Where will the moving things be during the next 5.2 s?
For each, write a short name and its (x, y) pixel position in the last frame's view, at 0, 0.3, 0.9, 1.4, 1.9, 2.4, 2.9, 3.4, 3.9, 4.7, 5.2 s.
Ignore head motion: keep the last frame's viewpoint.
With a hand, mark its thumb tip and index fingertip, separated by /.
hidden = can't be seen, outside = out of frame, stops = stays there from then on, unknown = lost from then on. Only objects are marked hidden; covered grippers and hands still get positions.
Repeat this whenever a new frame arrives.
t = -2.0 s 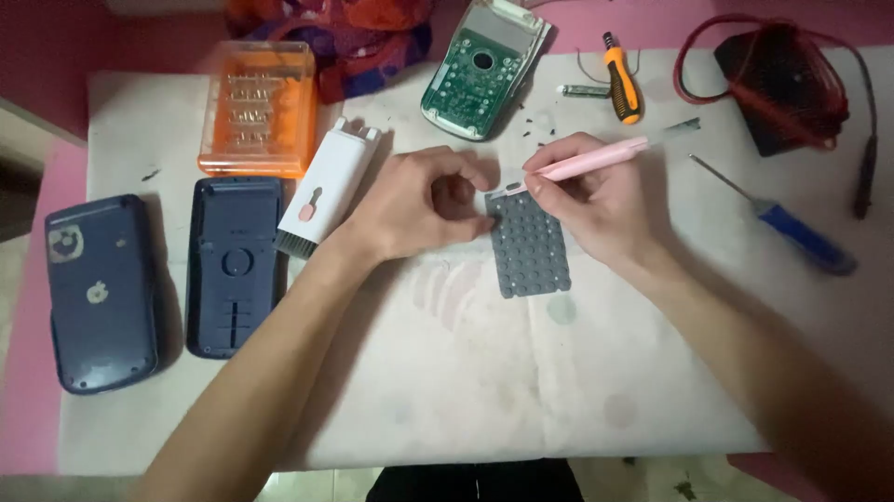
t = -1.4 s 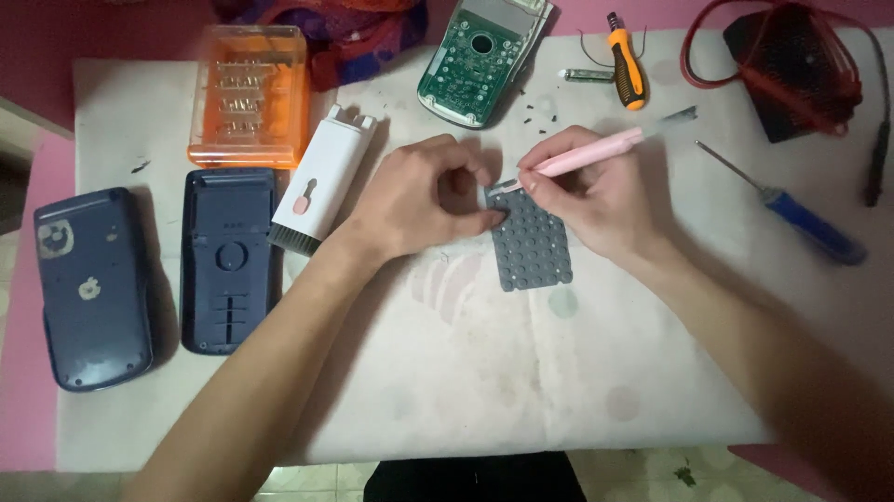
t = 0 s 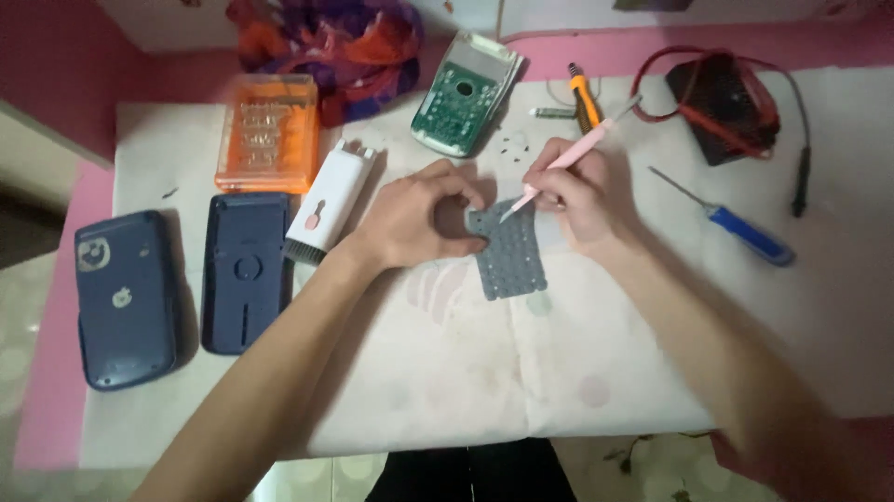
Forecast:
pink cleaning pen: (573, 155) (573, 150) (561, 160) (568, 168) (566, 168) (562, 174) (560, 174) (562, 172) (572, 166) (547, 184) (546, 184)
left hand: (482, 248)/(482, 204) (487, 232)/(486, 195) (483, 201)/(482, 192) (508, 254)/(491, 209) (497, 251)/(496, 202) (499, 252)/(497, 202) (498, 254)/(498, 203) (494, 245)/(498, 201) (464, 226)/(494, 193) (453, 223)/(455, 207) (458, 225)/(461, 210)
right hand: (527, 173)/(534, 182) (524, 171)/(526, 180) (514, 178)/(517, 180) (521, 189)/(519, 184) (513, 190)/(513, 179) (511, 196)/(510, 183) (512, 196)/(512, 186) (513, 189)/(515, 181) (522, 185)/(523, 181) (502, 198)/(501, 188) (501, 204)/(501, 191)

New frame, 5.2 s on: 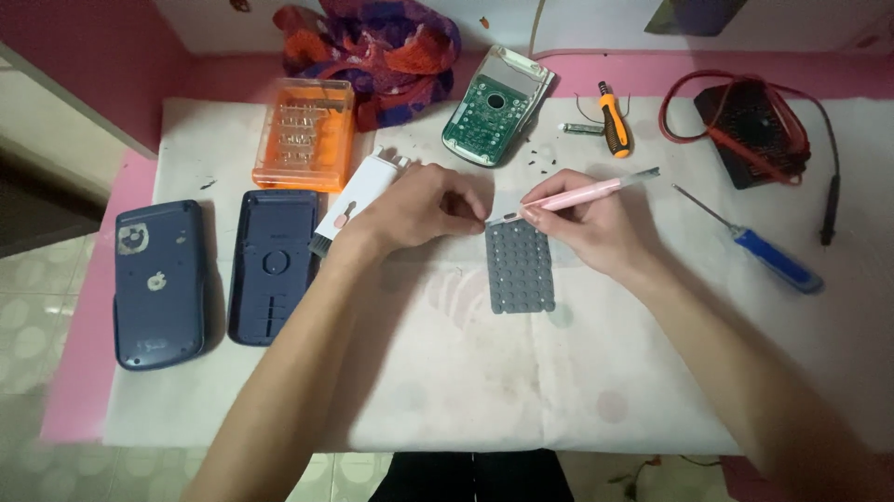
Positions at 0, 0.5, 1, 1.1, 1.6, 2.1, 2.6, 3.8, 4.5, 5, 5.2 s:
right hand: (527, 214)/(527, 201) (525, 214)/(526, 203) (528, 215)/(528, 202) (526, 215)/(527, 203) (527, 215)/(527, 204) (524, 218)/(525, 206) (539, 203)/(540, 194) (533, 210)/(535, 199) (536, 209)/(537, 202) (537, 207)/(538, 201) (539, 201)/(539, 195)

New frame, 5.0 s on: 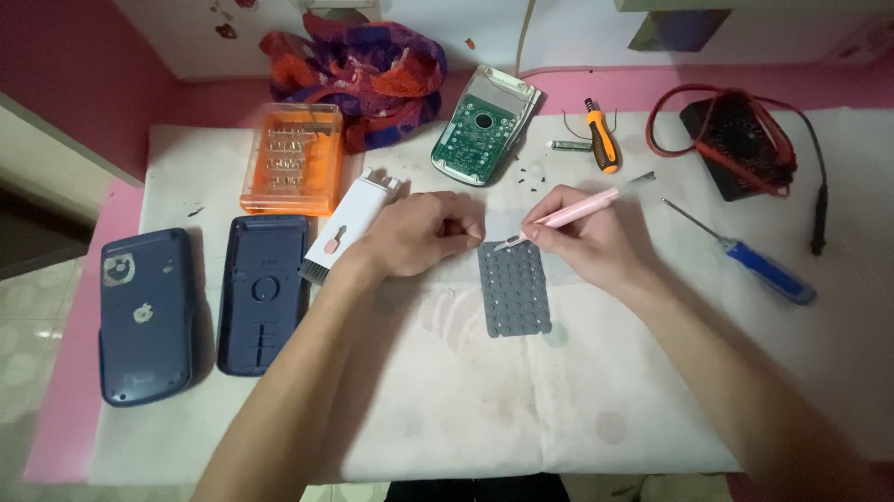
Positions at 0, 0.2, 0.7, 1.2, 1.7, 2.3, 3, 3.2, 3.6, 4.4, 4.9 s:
left hand: (478, 247)/(477, 241) (479, 244)/(476, 240) (480, 246)/(475, 240) (482, 244)/(474, 241) (483, 244)/(476, 238) (482, 251)/(483, 231) (502, 269)/(493, 234) (501, 269)/(491, 234) (499, 264)/(493, 235) (487, 261)/(490, 235) (480, 263)/(488, 240)

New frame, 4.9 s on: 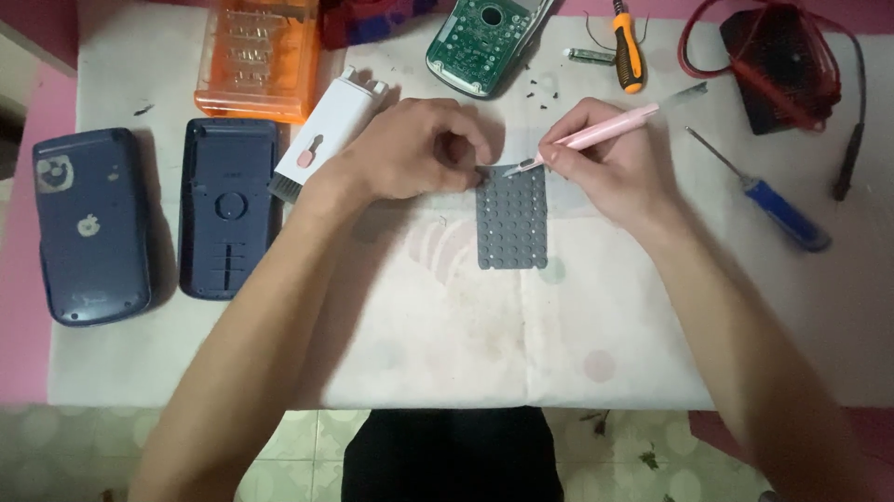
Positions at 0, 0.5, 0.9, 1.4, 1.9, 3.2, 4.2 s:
pink cleaning pen: (603, 131) (596, 137) (591, 138) (594, 139) (593, 140) (592, 139) (579, 141)
right hand: (541, 149)/(548, 139) (535, 154)/(542, 145) (528, 160)/(536, 158) (530, 160)/(535, 158) (529, 164)/(537, 159) (530, 158)/(538, 155) (518, 165)/(526, 158)

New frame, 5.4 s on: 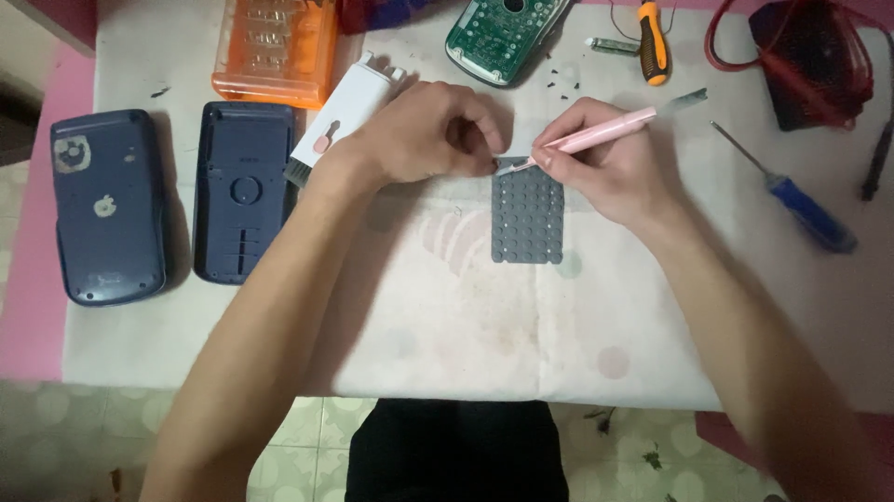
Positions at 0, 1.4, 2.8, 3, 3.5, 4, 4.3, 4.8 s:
pink cleaning pen: (601, 134) (599, 133) (630, 119) (627, 121) (636, 116) (628, 122) (633, 113) (633, 115)
left hand: (490, 171)/(497, 157) (490, 173)/(498, 156) (507, 179)/(498, 154) stops
right hand: (536, 156)/(545, 148) (534, 157)/(543, 151) (565, 136)/(571, 135) (559, 142)/(567, 139) (570, 136)/(574, 134) (564, 150)/(567, 149) (568, 132)/(574, 132) (564, 134)/(572, 133)

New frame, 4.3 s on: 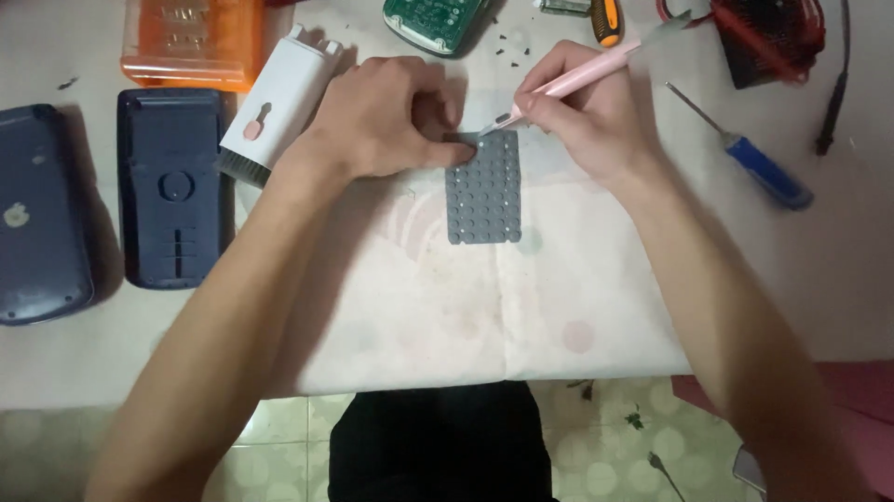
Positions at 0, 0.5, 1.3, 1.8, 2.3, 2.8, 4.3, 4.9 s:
pink cleaning pen: (583, 75) (582, 77) (580, 77) (582, 74) (579, 78) (570, 86) (608, 81) (604, 83)
left hand: (466, 156)/(441, 131) (465, 157)/(444, 130) (461, 158)/(441, 131) (461, 157)/(441, 130) (464, 156)/(442, 133) (462, 157)/(443, 131) (491, 152)/(436, 129) (488, 149)/(438, 131)
right hand: (517, 100)/(524, 100) (514, 103)/(522, 101) (524, 103)/(528, 104) (528, 101)/(528, 101) (526, 100)/(526, 104) (508, 114)/(516, 114) (543, 94)/(555, 99) (536, 96)/(549, 101)

